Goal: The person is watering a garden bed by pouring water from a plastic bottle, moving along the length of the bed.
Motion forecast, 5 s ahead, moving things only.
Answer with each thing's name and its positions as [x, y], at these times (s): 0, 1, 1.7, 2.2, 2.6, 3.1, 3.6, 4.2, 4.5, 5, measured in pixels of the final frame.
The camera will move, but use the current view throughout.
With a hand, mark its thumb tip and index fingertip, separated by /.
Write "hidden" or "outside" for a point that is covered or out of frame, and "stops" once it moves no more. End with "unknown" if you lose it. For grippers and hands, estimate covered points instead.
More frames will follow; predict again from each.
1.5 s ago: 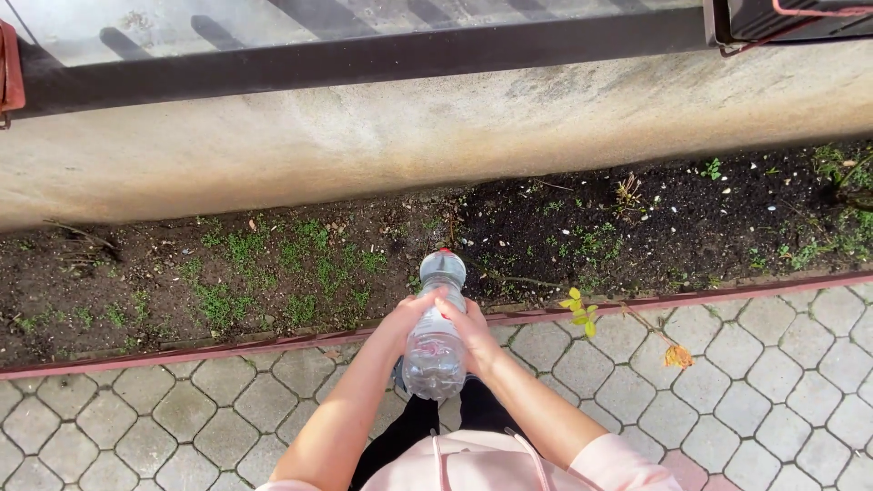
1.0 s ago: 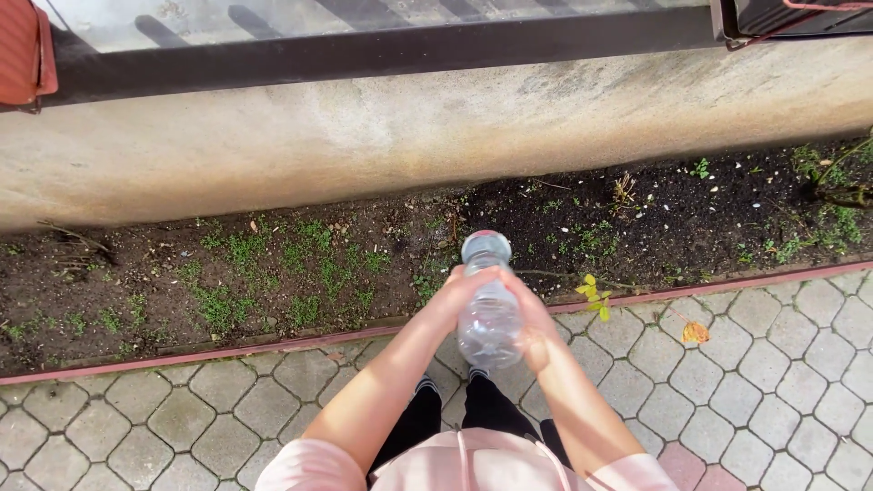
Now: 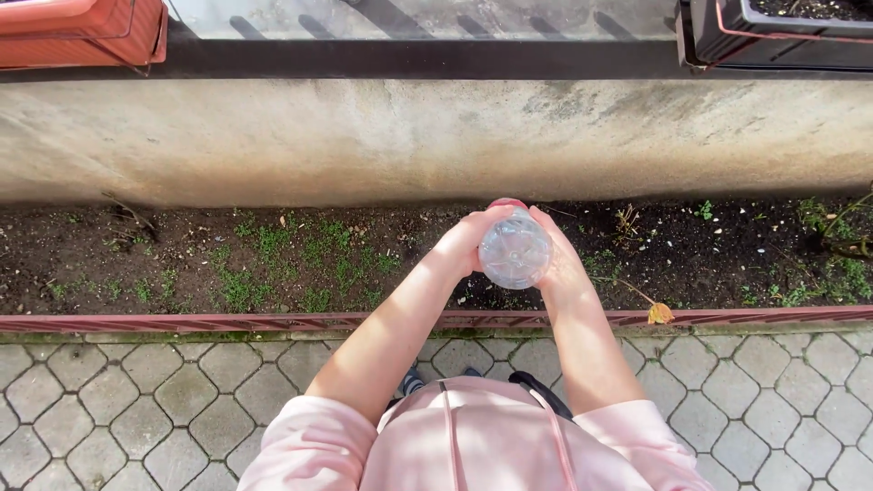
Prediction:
clear plastic bottle with red cap: [514, 248] [529, 252] [510, 255] [496, 259] [485, 257] [477, 256] [482, 252] [487, 249] [490, 246] [497, 247]
left hand: [522, 197]/[510, 211] [538, 217]/[505, 221] [510, 218]/[494, 225] [493, 221]/[476, 225] [483, 218]/[462, 223] [471, 216]/[450, 223] [481, 214]/[474, 223] [485, 209]/[474, 220] [489, 207]/[478, 217] [495, 208]/[486, 220]
right hand: [542, 210]/[521, 217] [552, 216]/[530, 222] [529, 211]/[510, 218] [513, 222]/[497, 230] [500, 220]/[485, 226] [489, 220]/[474, 225] [501, 216]/[486, 224] [501, 211]/[486, 221] [508, 209]/[492, 220] [512, 209]/[498, 216]

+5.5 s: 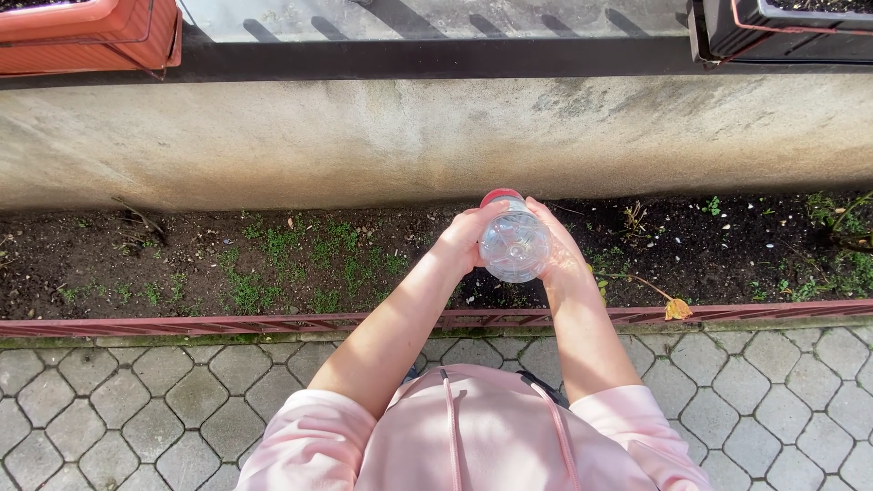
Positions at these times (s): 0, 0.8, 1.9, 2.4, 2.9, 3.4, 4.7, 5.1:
clear plastic bottle with red cap: [513, 240] [513, 240] [519, 241] [519, 242] [525, 241] [510, 239] [184, 342] [60, 377]
left hand: [511, 201]/[498, 213] [512, 201]/[495, 211] [519, 202]/[508, 215] [522, 205]/[510, 216] [525, 203]/[515, 214] [497, 208]/[478, 213] [86, 370]/[133, 332] outside/[25, 361]
right hand: [530, 204]/[517, 210] [531, 202]/[516, 209] [544, 204]/[526, 212] [547, 203]/[526, 211] [552, 205]/[532, 215] [519, 197]/[503, 214] [195, 291]/[200, 295] [41, 337]/[55, 333]

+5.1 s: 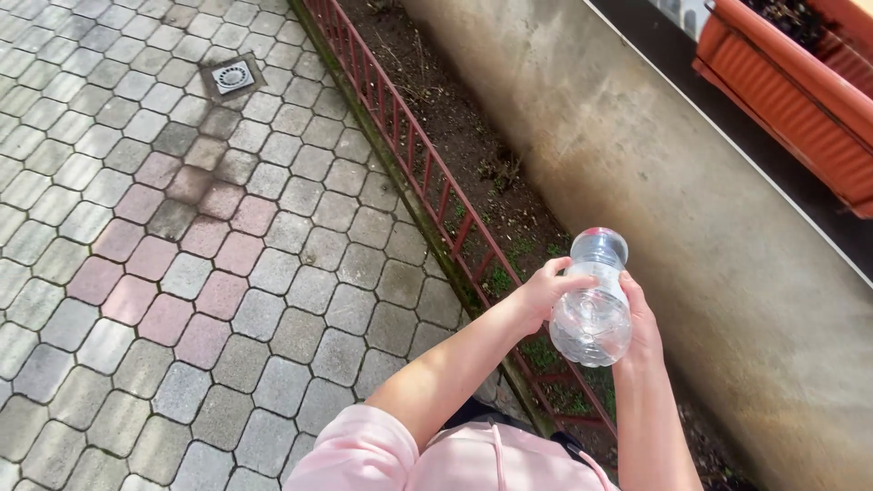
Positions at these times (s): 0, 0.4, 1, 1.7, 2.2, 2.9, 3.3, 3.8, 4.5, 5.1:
clear plastic bottle with red cap: [592, 303] [551, 200] [539, 125] [481, 75] [489, 82] [502, 55] [459, 61] [464, 34] [483, 47] [467, 38]
left hand: [603, 278]/[571, 261] [553, 170]/[527, 174] [541, 91]/[518, 105] [487, 43]/[485, 58] [509, 45]/[506, 63] [518, 13]/[507, 30] [474, 39]/[469, 55] [476, 14]/[468, 30] [498, 35]/[488, 56] [482, 8]/[469, 30]
right hand: [619, 273]/[606, 270] [570, 169]/[562, 171] [557, 99]/[549, 108] [502, 56]/[498, 66] [515, 65]/[504, 79] [526, 48]/[516, 57] [482, 53]/[474, 64] [486, 23]/[481, 38] [505, 25]/[499, 45] [487, 32]/[484, 44]

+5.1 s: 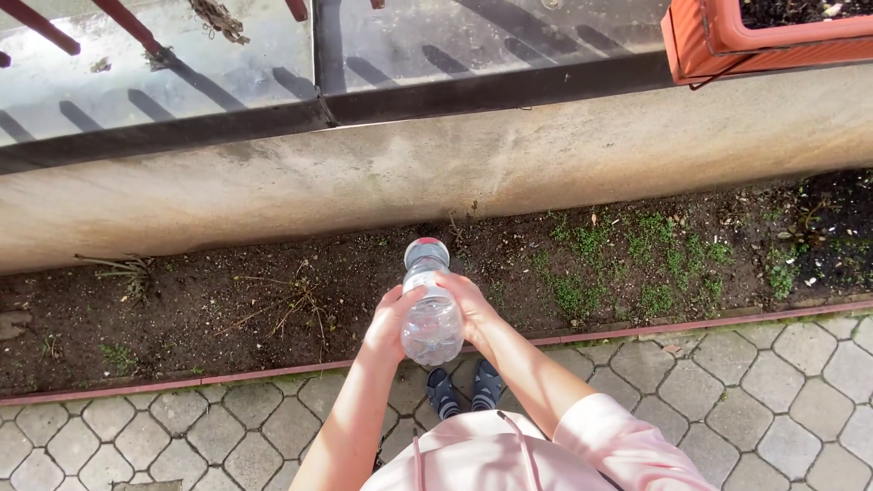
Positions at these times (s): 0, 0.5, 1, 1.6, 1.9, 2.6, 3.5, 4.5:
clear plastic bottle with red cap: [431, 308] [472, 294] [457, 296] [429, 291] [431, 290] [440, 283] [434, 284] [481, 230]
left hand: [427, 287]/[401, 290] [478, 271]/[447, 269] [459, 272]/[429, 275] [429, 270]/[405, 271] [430, 269]/[407, 272] [437, 263]/[416, 265] [433, 260]/[408, 264] [475, 190]/[477, 204]
right hand: [431, 276]/[433, 280] [470, 264]/[475, 270] [451, 265]/[459, 271] [434, 262]/[443, 268] [436, 258]/[445, 266] [446, 249]/[456, 261] [440, 255]/[447, 263] [478, 203]/[470, 212]

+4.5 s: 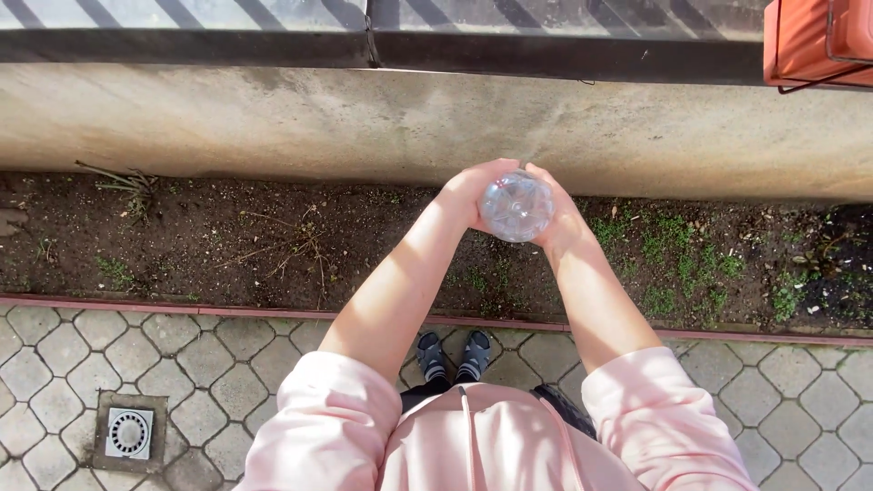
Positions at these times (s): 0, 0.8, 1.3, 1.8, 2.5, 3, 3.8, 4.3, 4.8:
clear plastic bottle with red cap: [516, 206] [505, 213] [506, 212] [511, 215] [504, 216] [517, 225] stops
left hand: [521, 163]/[518, 178] [509, 173]/[511, 189] [508, 172]/[510, 192] [513, 173]/[503, 187] [509, 177]/[499, 190] [523, 189]/[497, 206] [506, 195]/[517, 236] [508, 186]/[506, 234] [513, 184]/[504, 233]
right hand: [518, 176]/[506, 185] [515, 177]/[501, 182] [513, 175]/[497, 181] [521, 178]/[504, 182] [516, 183]/[501, 190] [523, 187]/[509, 202] [478, 229]/[504, 207] [487, 216]/[507, 205] [495, 214]/[510, 200]

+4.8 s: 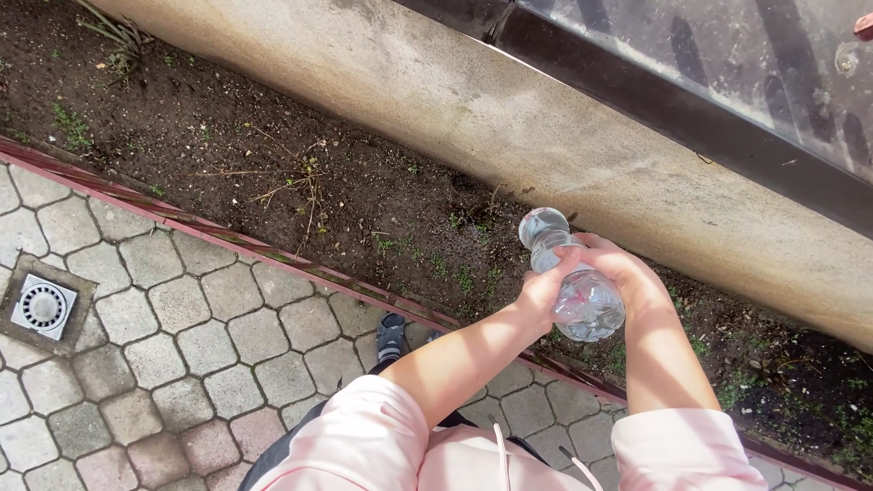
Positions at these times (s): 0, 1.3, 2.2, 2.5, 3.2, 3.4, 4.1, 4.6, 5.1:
clear plastic bottle with red cap: [573, 280] [556, 290] [561, 287] [556, 283] [555, 292] [550, 294] [572, 293] [570, 284] [554, 273]
left hand: [589, 242]/[541, 275] [577, 257]/[525, 282] [575, 257]/[531, 279] [581, 253]/[524, 274] [571, 266]/[523, 290] [558, 270]/[519, 303] [602, 267]/[553, 289] [582, 264]/[532, 279] [483, 220]/[480, 235]
right hand: [550, 261]/[562, 244] [544, 263]/[544, 260] [549, 265]/[550, 259] [550, 263]/[549, 258] [545, 271]/[546, 262] [542, 267]/[544, 262] [564, 275]/[566, 266] [561, 266]/[554, 261] [573, 243]/[563, 239]

